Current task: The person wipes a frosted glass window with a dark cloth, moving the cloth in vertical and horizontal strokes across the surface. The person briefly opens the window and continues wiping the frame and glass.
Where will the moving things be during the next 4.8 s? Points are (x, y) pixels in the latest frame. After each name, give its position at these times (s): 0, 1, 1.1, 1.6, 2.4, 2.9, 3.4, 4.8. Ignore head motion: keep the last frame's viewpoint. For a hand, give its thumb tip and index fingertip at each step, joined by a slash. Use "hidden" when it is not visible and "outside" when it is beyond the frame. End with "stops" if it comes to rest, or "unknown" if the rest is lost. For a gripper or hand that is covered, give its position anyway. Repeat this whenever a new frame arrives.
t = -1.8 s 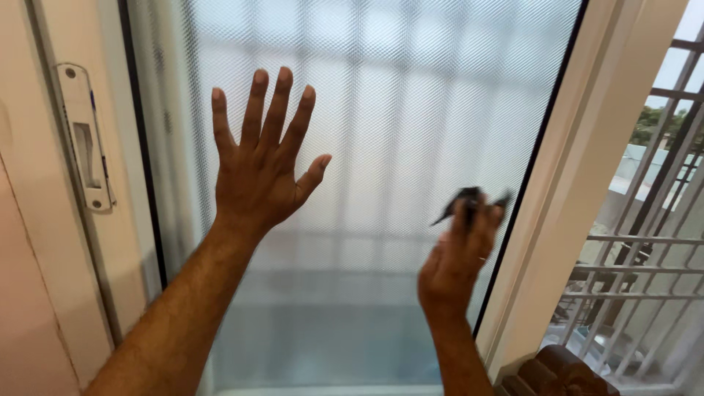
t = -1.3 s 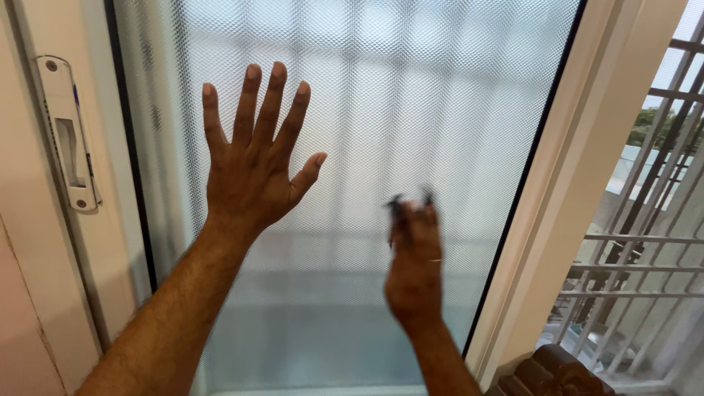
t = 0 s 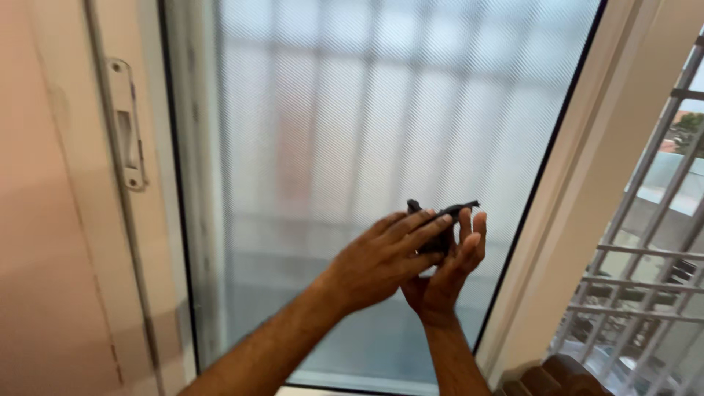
dark cloth: (440, 228) (209, 176) (209, 174) (366, 197) (197, 149) (237, 88) (400, 165) (300, 79)
left hand: (419, 261)/(438, 253) (230, 205)/(226, 165) (245, 203)/(227, 164) (375, 237)/(385, 203) (198, 196)/(212, 148) (239, 137)/(253, 85) (387, 199)/(415, 175) (296, 121)/(316, 85)
right hand: (396, 249)/(476, 237) (411, 244)/(407, 208) (409, 244)/(406, 207) (416, 241)/(423, 205) (419, 241)/(411, 207) (414, 240)/(406, 205) (416, 234)/(431, 204) (422, 243)/(449, 209)

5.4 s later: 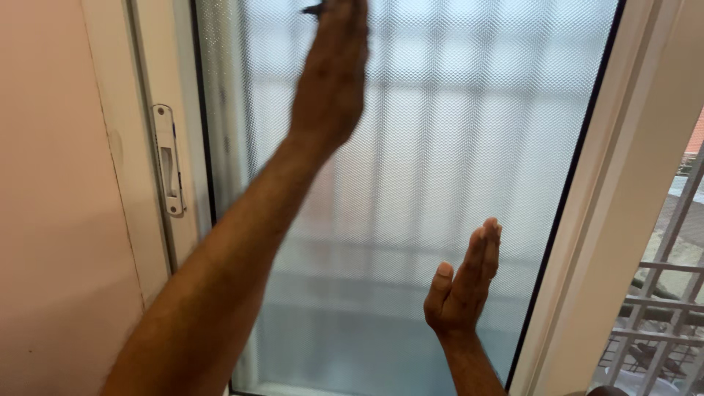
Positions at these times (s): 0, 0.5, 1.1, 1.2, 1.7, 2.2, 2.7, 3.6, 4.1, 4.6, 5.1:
dark cloth: (321, 8) (418, 211) (291, 217) (323, 230) (245, 219) (248, 256) (186, 216) (168, 210) (198, 229) (235, 142) (233, 288)
left hand: (347, 54)/(360, 2) (393, 243)/(429, 227) (295, 255)/(307, 220) (315, 269)/(336, 237) (239, 255)/(256, 223) (258, 286)/(254, 248) (201, 244)/(185, 208) (165, 243)/(146, 194) (178, 253)/(161, 195) (197, 266)/(180, 222) (196, 273)/(190, 225)
right hand: (446, 262)/(479, 228) (451, 261)/(486, 228) (442, 258)/(462, 221) (441, 258)/(462, 220) (437, 259)/(459, 219) (437, 258)/(460, 221) (284, 326)/(277, 293) (202, 225)/(176, 188) (197, 269)/(203, 237) (243, 161)/(242, 152) (242, 309)/(229, 282)

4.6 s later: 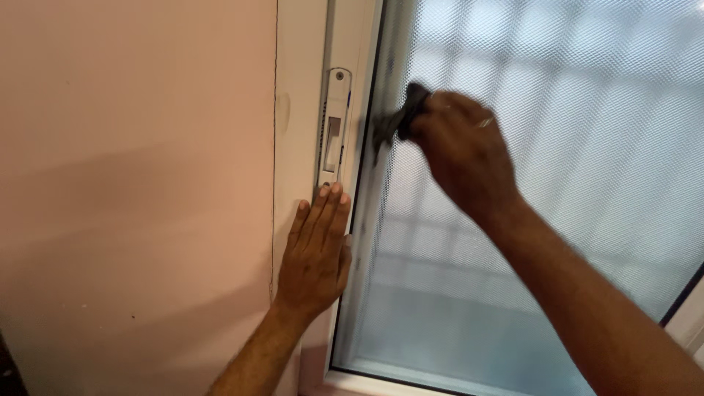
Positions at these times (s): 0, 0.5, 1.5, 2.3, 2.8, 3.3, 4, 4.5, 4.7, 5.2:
dark cloth: (403, 116) (366, 258) (399, 250) (436, 238) (550, 178) (557, 227) (515, 241) (535, 245) (494, 257) (533, 244)
left hand: (343, 237)/(343, 194) (348, 244)/(348, 197) (377, 269)/(373, 211) (376, 265)/(374, 209) (436, 259)/(438, 205) (449, 215)/(451, 162) stops
right hand: (407, 136)/(409, 126) (374, 279)/(366, 254) (424, 244)/(400, 237) (443, 263)/(435, 239) (543, 196)/(544, 175) (567, 240)/(559, 227) (515, 262)/(508, 248) (530, 270)/(527, 250) (500, 282)/(492, 262) (545, 264)/(526, 246)

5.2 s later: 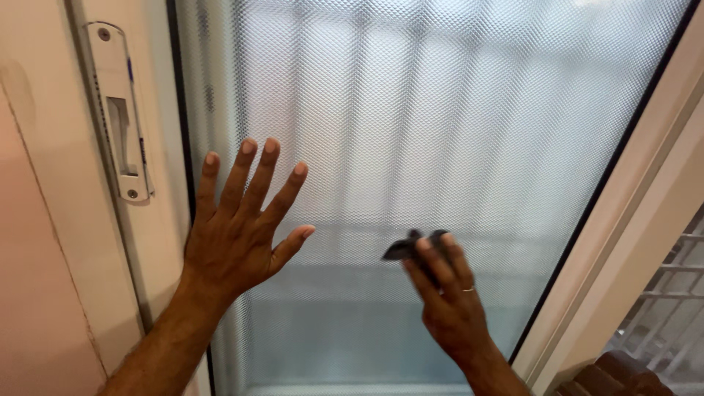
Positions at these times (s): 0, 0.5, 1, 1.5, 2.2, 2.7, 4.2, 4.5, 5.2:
dark cloth: (416, 249) (444, 227) (441, 232) (475, 232) (469, 238) (481, 242) (339, 172) (464, 196) (253, 208)
left hand: (313, 228)/(302, 165) (313, 225)/(302, 163) (308, 226)/(296, 164) (315, 222)/(303, 161) (363, 263)/(363, 211) (461, 272)/(483, 258) (344, 209)/(350, 182) (454, 243)/(454, 224) (294, 249)/(265, 206)
right hand: (430, 269)/(407, 252) (466, 254)/(444, 227) (454, 252)/(438, 232) (479, 242)/(490, 226) (464, 255)/(508, 242) (474, 263)/(535, 240) (491, 263)/(511, 230) (493, 259)/(512, 227) (490, 260)/(506, 227)

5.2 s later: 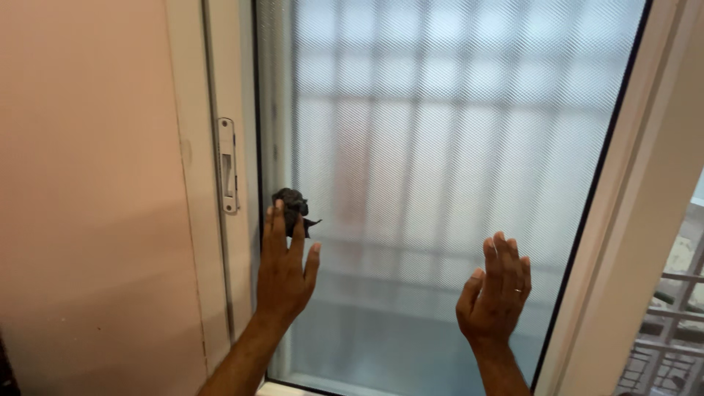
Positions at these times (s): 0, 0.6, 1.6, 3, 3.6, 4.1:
dark cloth: (292, 211) (282, 11) (359, 164) (410, 96) (445, 250) (451, 260)
left hand: (316, 243)/(300, 211) (315, 50)/(287, 9) (369, 211)/(363, 175) (423, 144)/(417, 98) (441, 297)/(452, 258) (436, 267)/(445, 218)
right hand: (479, 270)/(489, 240) (475, 267)/(484, 238) (475, 270)/(482, 241) (479, 270)/(484, 240) (479, 271)/(484, 242) (438, 275)/(455, 248)

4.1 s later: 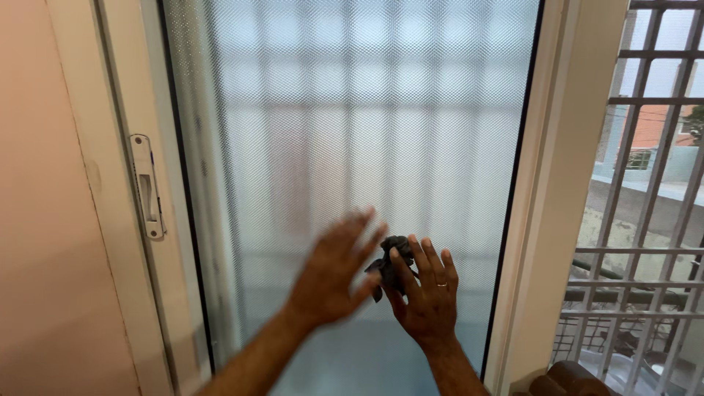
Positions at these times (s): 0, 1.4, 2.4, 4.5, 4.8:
dark cloth: (393, 262) (463, 14) (505, 67) outside (589, 23)
left hand: (377, 272)/(379, 222) (350, 166)/(343, 118) (347, 167)/(341, 120) (346, 168)/(344, 116) (341, 168)/(339, 115)
right hand: (382, 279)/(394, 249) (479, 18)/outside (522, 74)/(515, 45) outside (596, 57)/(581, 1)

